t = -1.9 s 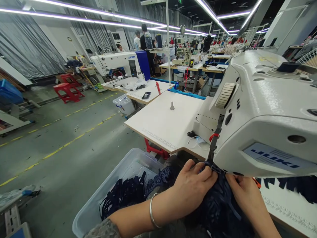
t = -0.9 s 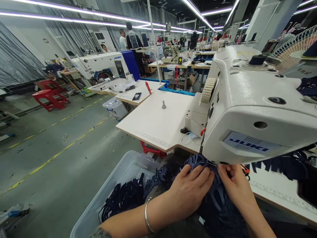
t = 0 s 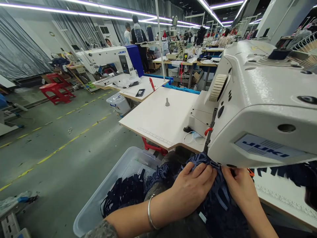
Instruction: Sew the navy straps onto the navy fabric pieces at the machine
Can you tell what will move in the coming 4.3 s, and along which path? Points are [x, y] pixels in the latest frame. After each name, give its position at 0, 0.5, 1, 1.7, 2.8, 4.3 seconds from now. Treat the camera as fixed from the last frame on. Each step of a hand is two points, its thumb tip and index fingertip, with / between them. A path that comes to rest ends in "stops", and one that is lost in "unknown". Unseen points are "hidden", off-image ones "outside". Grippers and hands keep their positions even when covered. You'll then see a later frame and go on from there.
navy patterned fabric piece: [218, 198] [217, 193] [224, 196] [219, 208] [218, 207] [215, 202]
short navy strap: hidden hidden [262, 164] [258, 163] [227, 168] [232, 169]
left hand: [209, 185]/[216, 171] [203, 177]/[211, 167] [218, 208]/[218, 173] [209, 174]/[207, 174] [218, 192]/[221, 183] [216, 191]/[219, 181]
right hand: [222, 166]/[224, 169] [224, 164]/[219, 167] [238, 180]/[229, 184] [269, 157]/[270, 163] [222, 168]/[222, 164] [225, 167]/[223, 169]

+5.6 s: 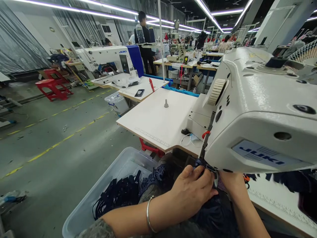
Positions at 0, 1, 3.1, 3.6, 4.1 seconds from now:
navy patterned fabric piece: [215, 213] [209, 212] [210, 184] [213, 195] [211, 221]
left hand: [217, 192]/[212, 176] [214, 197]/[212, 178] [214, 216]/[214, 207] [212, 215]/[202, 210] [219, 219]/[214, 194]

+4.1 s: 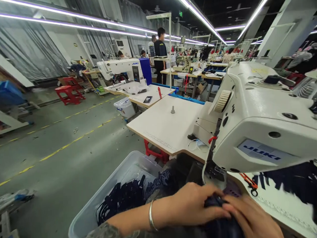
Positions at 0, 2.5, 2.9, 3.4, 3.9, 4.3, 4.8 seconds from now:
navy patterned fabric piece: [220, 218] [222, 204] [223, 207] [224, 210] [223, 211] stops
left hand: [229, 216]/[223, 193] [197, 178]/[202, 166] [207, 188]/[219, 184] [204, 186]/[218, 183] [203, 183]/[217, 181] stops

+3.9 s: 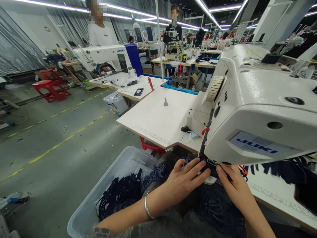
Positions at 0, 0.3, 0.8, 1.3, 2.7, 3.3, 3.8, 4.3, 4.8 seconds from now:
navy patterned fabric piece: [214, 202] [215, 202] [215, 203] [210, 196] hidden hidden [205, 206] [201, 208] [208, 210]
long navy strap: hidden hidden hidden hidden hidden [134, 151] [208, 186] [204, 186] [213, 200]
left hand: [195, 177]/[208, 173] [196, 177]/[208, 172] [196, 177]/[208, 172] [195, 178]/[205, 170] [161, 172]/[157, 176] [137, 150]/[135, 154] [199, 181]/[198, 187] [200, 191]/[198, 192] [204, 198]/[199, 196]

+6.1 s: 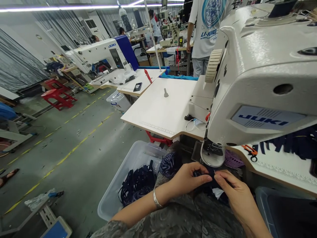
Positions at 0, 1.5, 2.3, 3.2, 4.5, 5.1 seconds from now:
navy patterned fabric piece: [213, 187] [214, 188] [220, 185] [220, 183] [221, 187] [221, 189]
long navy strap: [211, 173] [228, 178] [222, 151] [217, 148] [240, 166] [246, 175]
left hand: [211, 179]/[209, 176] [215, 181]/[211, 181] [209, 171]/[220, 163] [212, 165]/[217, 154] [221, 169]/[215, 168] [220, 173]/[223, 171]
right hand: [214, 176]/[212, 175] [219, 182]/[219, 182] [218, 153]/[221, 151] [221, 142]/[217, 137] [229, 172]/[228, 171] [227, 176]/[227, 174]

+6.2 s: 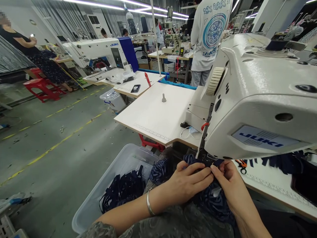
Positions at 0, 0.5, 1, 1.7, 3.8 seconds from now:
long navy strap: [217, 163] [213, 161] [213, 160] [211, 160] hidden
left hand: [201, 183]/[213, 176] [212, 180]/[213, 168] [213, 178]/[213, 164] [212, 178]/[210, 162] [165, 177]/[163, 173]
right hand: [214, 165]/[219, 170] [216, 156]/[214, 155] [215, 153]/[212, 147] [214, 153]/[213, 150] [216, 189]/[217, 192]

